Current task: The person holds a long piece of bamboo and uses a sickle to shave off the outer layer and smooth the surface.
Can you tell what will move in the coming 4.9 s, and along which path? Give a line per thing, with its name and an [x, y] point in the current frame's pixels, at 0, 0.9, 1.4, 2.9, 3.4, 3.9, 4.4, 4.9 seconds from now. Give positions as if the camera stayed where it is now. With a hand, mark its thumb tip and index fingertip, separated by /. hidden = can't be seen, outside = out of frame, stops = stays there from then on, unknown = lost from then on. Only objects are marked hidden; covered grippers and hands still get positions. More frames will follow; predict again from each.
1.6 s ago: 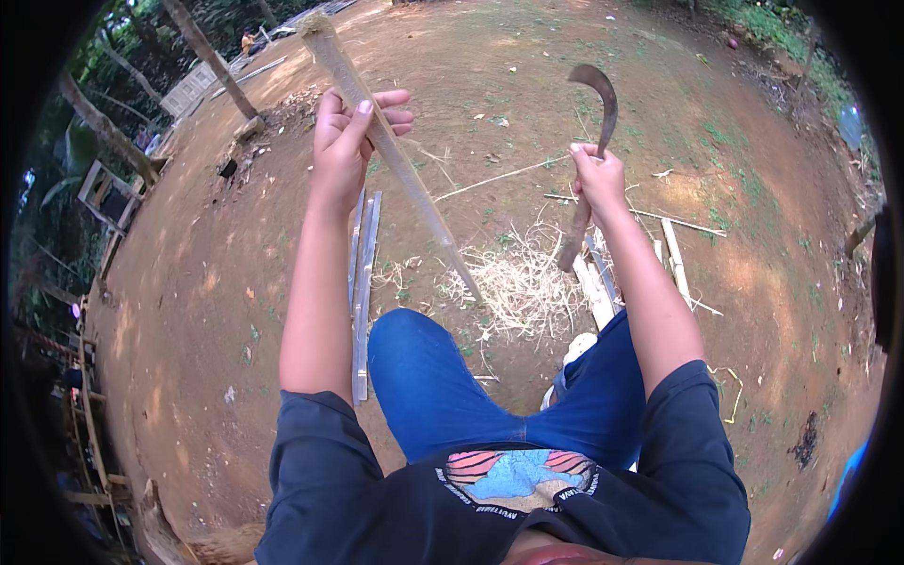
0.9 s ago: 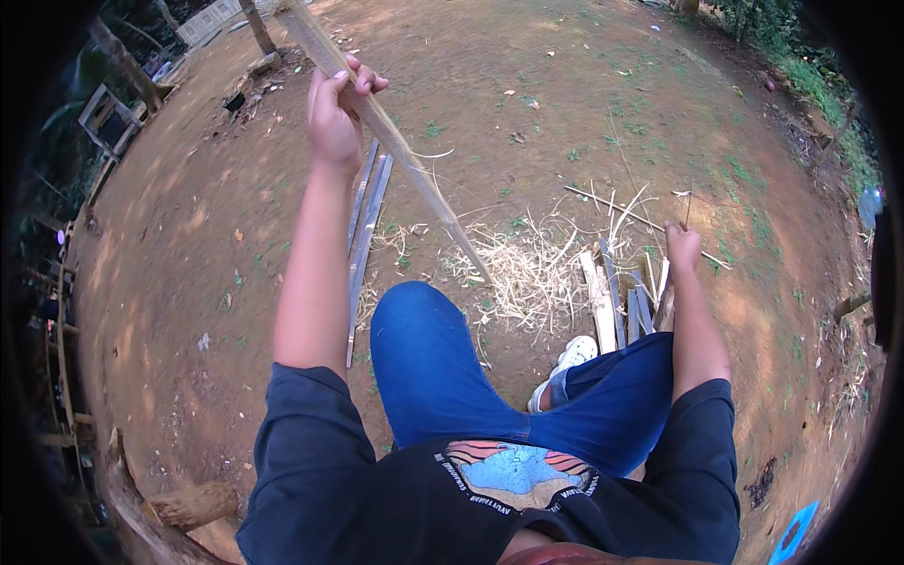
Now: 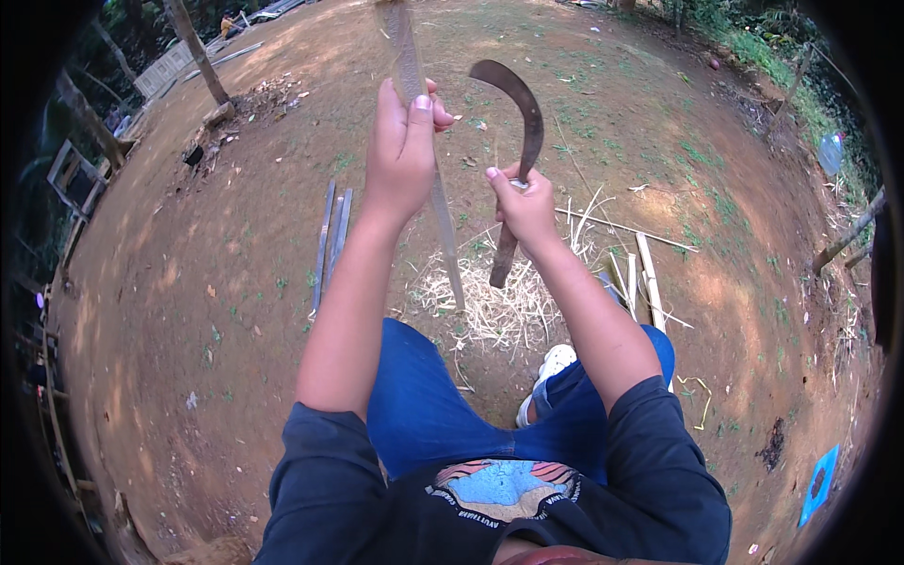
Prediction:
long bamboo strip: [428, 162] [476, 152] [479, 162] [462, 185] [451, 187] [429, 184] [447, 180] [419, 174]
sickle with wooden handle: [523, 172] [506, 199] [507, 221] [500, 236] [526, 245] [533, 236] [485, 253] [512, 266]
left hand: [425, 99]/[434, 92] [479, 114]/[489, 103] [482, 117]/[492, 105] [476, 104]/[483, 99] [455, 104]/[463, 98] [413, 93]/[417, 88] [424, 98]/[435, 90] [380, 94]/[387, 90]
right hand: [490, 172]/[495, 185] [469, 209]/[470, 206] [473, 229]/[476, 226] [477, 238]/[482, 245] [509, 248]/[516, 253] [509, 230]/[520, 219] [464, 252]/[461, 247] [492, 260]/[497, 263]

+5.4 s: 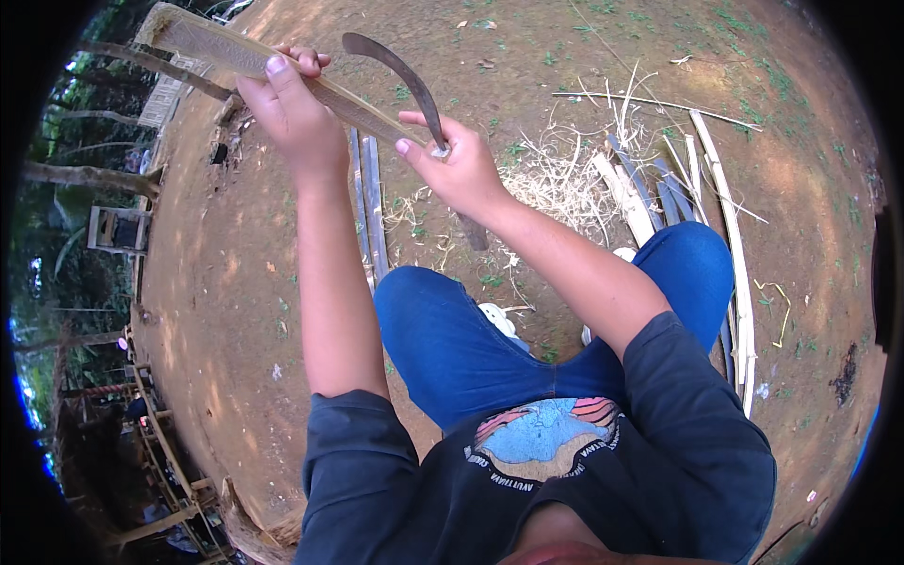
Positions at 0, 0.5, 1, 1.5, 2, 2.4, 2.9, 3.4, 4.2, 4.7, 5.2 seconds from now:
long bamboo strip: [360, 113] [338, 97] [318, 95] [319, 97] [336, 106] [343, 106] [349, 116] [359, 111] [343, 83] [344, 63] [350, 55]
sickle with wooden handle: [439, 141] [433, 125] [405, 87] [376, 137] [469, 200] [362, 164] [347, 157] [360, 153] [460, 146] [399, 83] [384, 95]
left hand: [273, 60]/[285, 54] [243, 42]/[235, 33] outside/[174, 3] [157, 5]/[168, 7] [152, 10]/[154, 14] [163, 5]/[161, 13] [146, 23]/[159, 19] [149, 16]/[172, 9] outside outside unknown
right hand: [404, 146]/[405, 129] [403, 128]/[413, 132] [359, 98]/[374, 103] [335, 150]/[373, 164] [456, 214]/[470, 219] [338, 179]/[364, 187] [319, 180]/[349, 182] [338, 180]/[366, 179] [427, 155]/[450, 164] [345, 107]/[384, 121] [338, 116]/[373, 130]

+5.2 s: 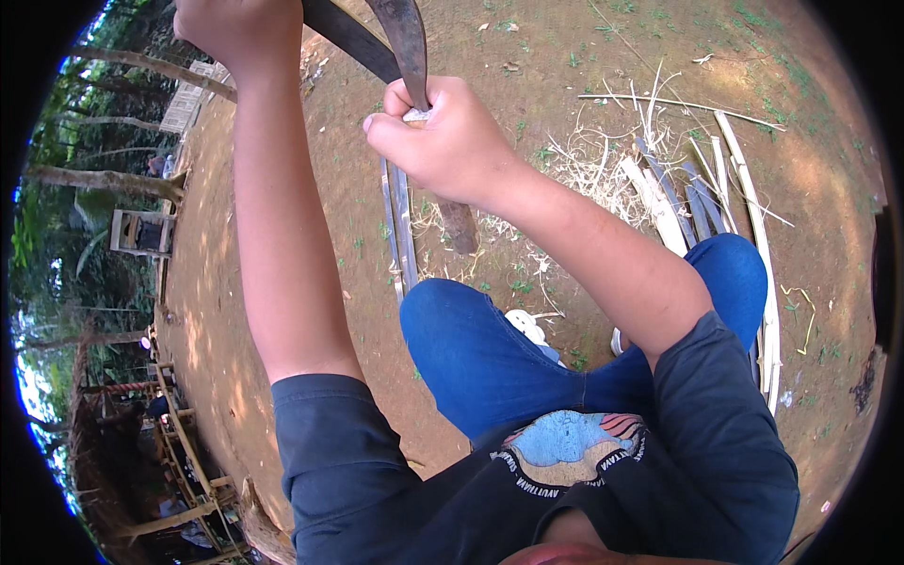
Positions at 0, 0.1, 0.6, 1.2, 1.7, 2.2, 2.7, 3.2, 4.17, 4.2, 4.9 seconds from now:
long bamboo strip: [381, 61] [374, 53] [388, 46] outside outside outside [356, 18] outside [384, 44] [396, 50] [390, 57]
sickle with wooden handle: [420, 103] [415, 90] [444, 77] [392, 42] [345, 34] [377, 14] [398, 65] [388, 26] [421, 99] [435, 112] [438, 97]
right hand: [371, 125]/[409, 140] [365, 114]/[403, 128] [387, 102]/[432, 114] [332, 72]/[374, 90] [284, 71]/[321, 92] [319, 43]/[363, 62] [353, 101]/[389, 111] [329, 71]/[372, 83] [397, 130]/[434, 149] [406, 137]/[440, 156] [410, 78]/[424, 144]

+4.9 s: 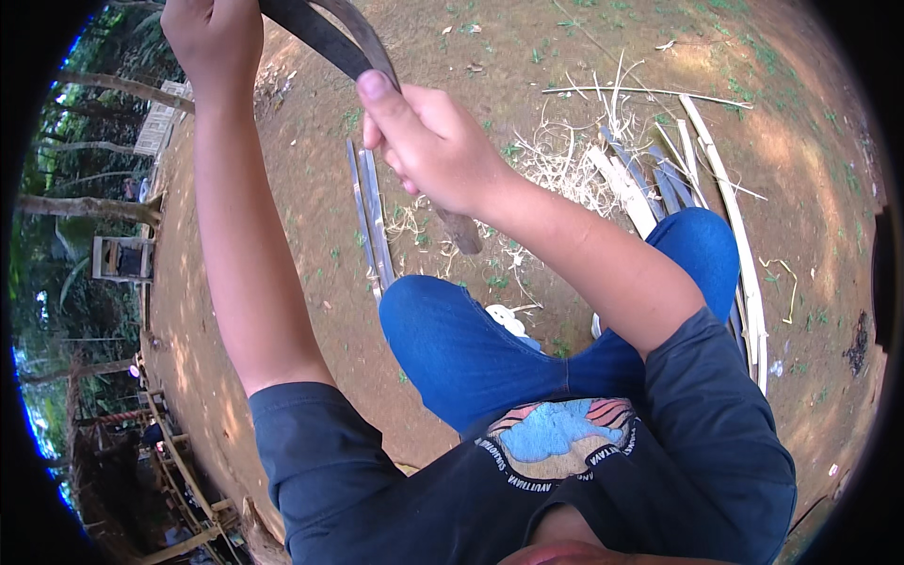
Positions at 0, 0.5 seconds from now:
sickle with wooden handle: [394, 93] [417, 112]
right hand: [366, 78]/[385, 139] [394, 115]/[419, 157]

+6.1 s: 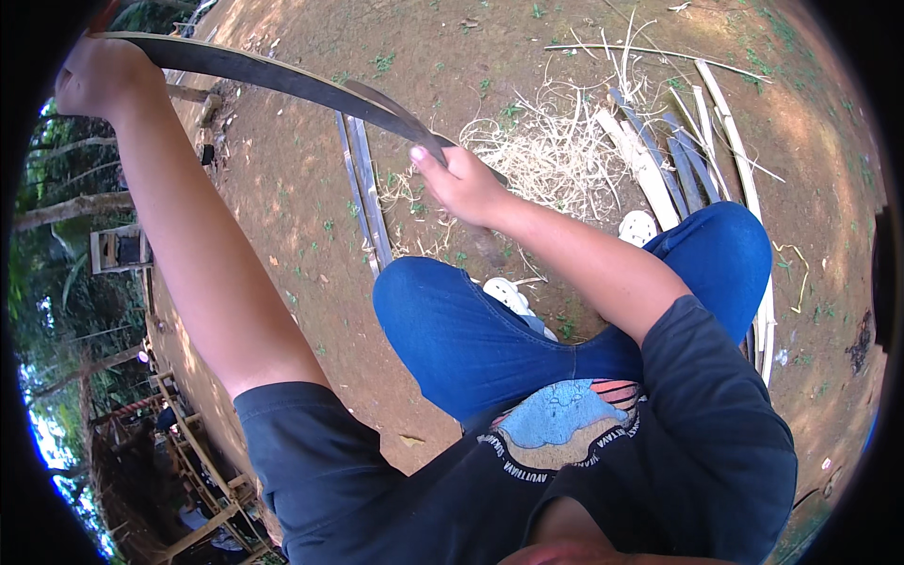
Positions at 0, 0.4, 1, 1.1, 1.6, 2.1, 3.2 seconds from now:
long bamboo strip: hidden [310, 88] [238, 64] [229, 67] [280, 91] [269, 69] [273, 65]
sickle with wooden handle: [438, 155] [518, 185] [275, 106] [261, 115] [399, 150] [298, 112] [274, 100]
right hand: [413, 152]/[435, 185] [504, 177]/[513, 206] [222, 102]/[279, 170] [207, 110]/[262, 175] [366, 141]/[397, 188] [249, 107]/[305, 173] [229, 103]/[295, 170]

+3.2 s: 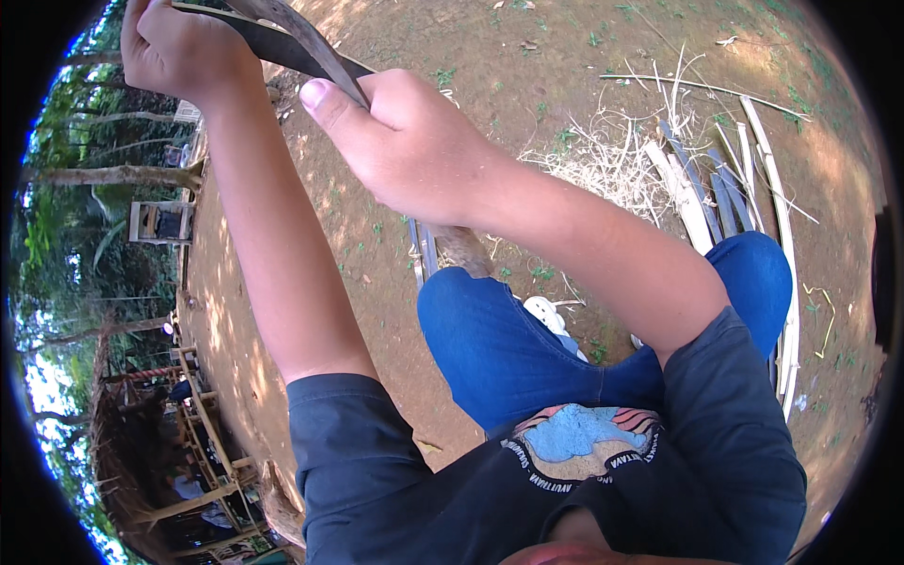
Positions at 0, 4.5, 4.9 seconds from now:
long bamboo strip: [353, 71] [379, 122] [337, 115]
sickle with wooden handle: [362, 102] [568, 233] [532, 179]
right hand: [321, 97]/[373, 168] [551, 224]/[559, 245] [509, 171]/[518, 207]

